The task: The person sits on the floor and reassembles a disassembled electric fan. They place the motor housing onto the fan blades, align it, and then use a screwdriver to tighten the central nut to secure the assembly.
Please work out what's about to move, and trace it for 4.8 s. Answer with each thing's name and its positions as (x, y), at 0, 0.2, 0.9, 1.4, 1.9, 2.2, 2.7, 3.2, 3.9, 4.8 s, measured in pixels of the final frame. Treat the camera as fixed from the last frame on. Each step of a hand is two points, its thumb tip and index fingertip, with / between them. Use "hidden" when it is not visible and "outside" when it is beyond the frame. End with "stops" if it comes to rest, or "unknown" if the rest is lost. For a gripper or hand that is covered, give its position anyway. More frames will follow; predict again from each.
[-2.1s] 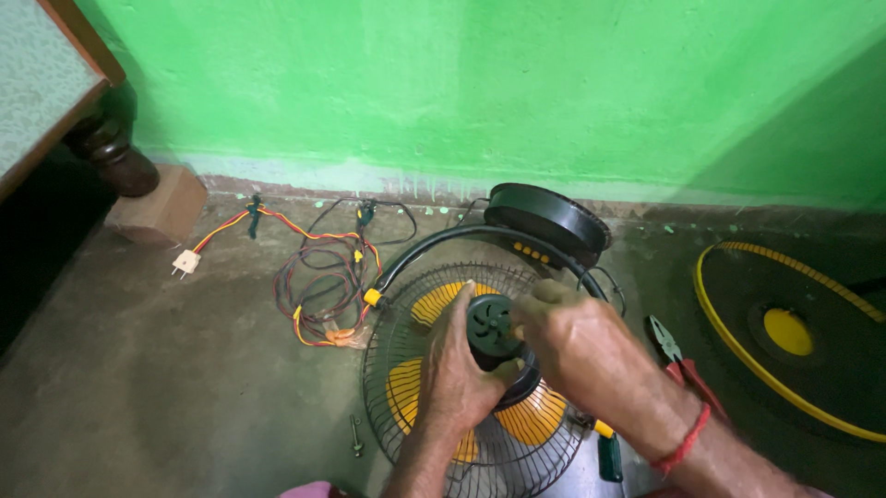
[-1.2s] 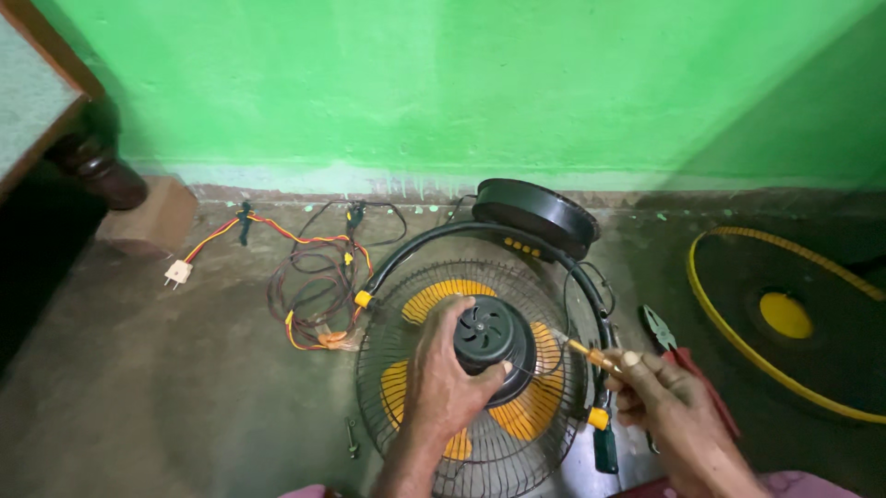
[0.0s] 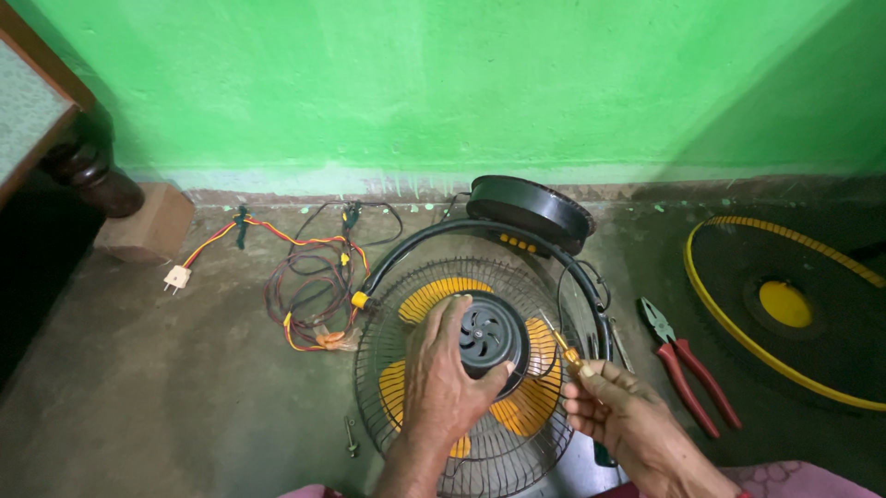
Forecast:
yellow-handled screwdriver: (570, 356) (563, 361) (565, 358) (567, 349) (556, 334) (543, 325) (531, 320) (528, 317) (526, 316) (481, 299)
right hand: (591, 370)/(571, 376) (588, 373)/(573, 373) (592, 371)/(575, 369) (587, 357)/(579, 347) (569, 344)/(569, 331) (550, 332)/(556, 318) (532, 325)/(540, 310) (527, 321)/(537, 309) (526, 320)/(534, 306) (480, 298)/(478, 279)

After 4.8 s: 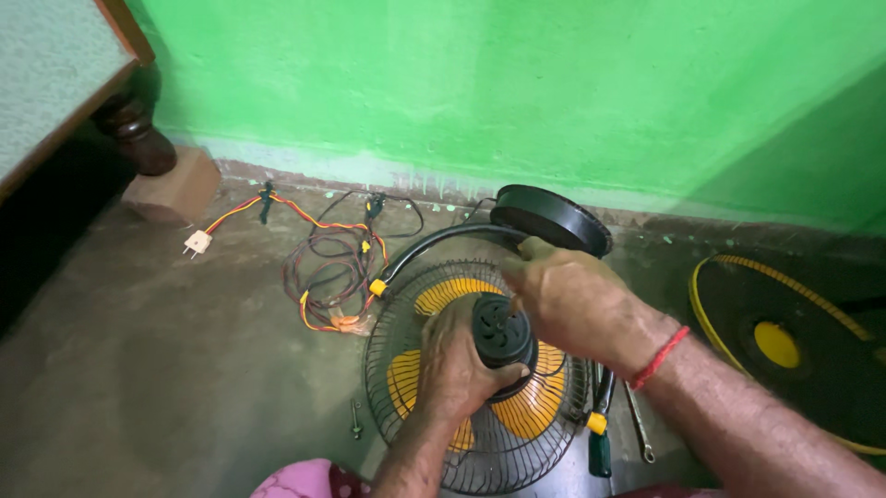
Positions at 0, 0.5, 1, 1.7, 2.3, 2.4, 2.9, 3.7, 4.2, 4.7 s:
right hand: (517, 298)/(516, 280) (516, 295)/(519, 284) (517, 303)/(518, 291) (510, 289)/(498, 246) (513, 295)/(512, 280) (515, 295)/(518, 284) (520, 291)/(522, 286) (514, 299)/(518, 278) (510, 303)/(511, 279) (516, 297)/(512, 286)

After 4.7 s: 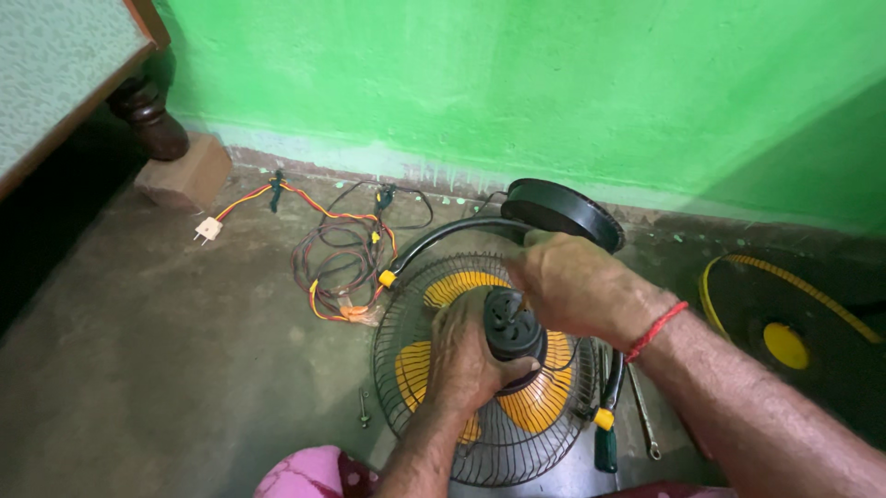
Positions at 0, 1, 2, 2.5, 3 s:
right hand: (529, 291)/(525, 280) (526, 298)/(537, 287) (528, 299)/(535, 295) (529, 310)/(535, 304) (533, 312)/(538, 306)

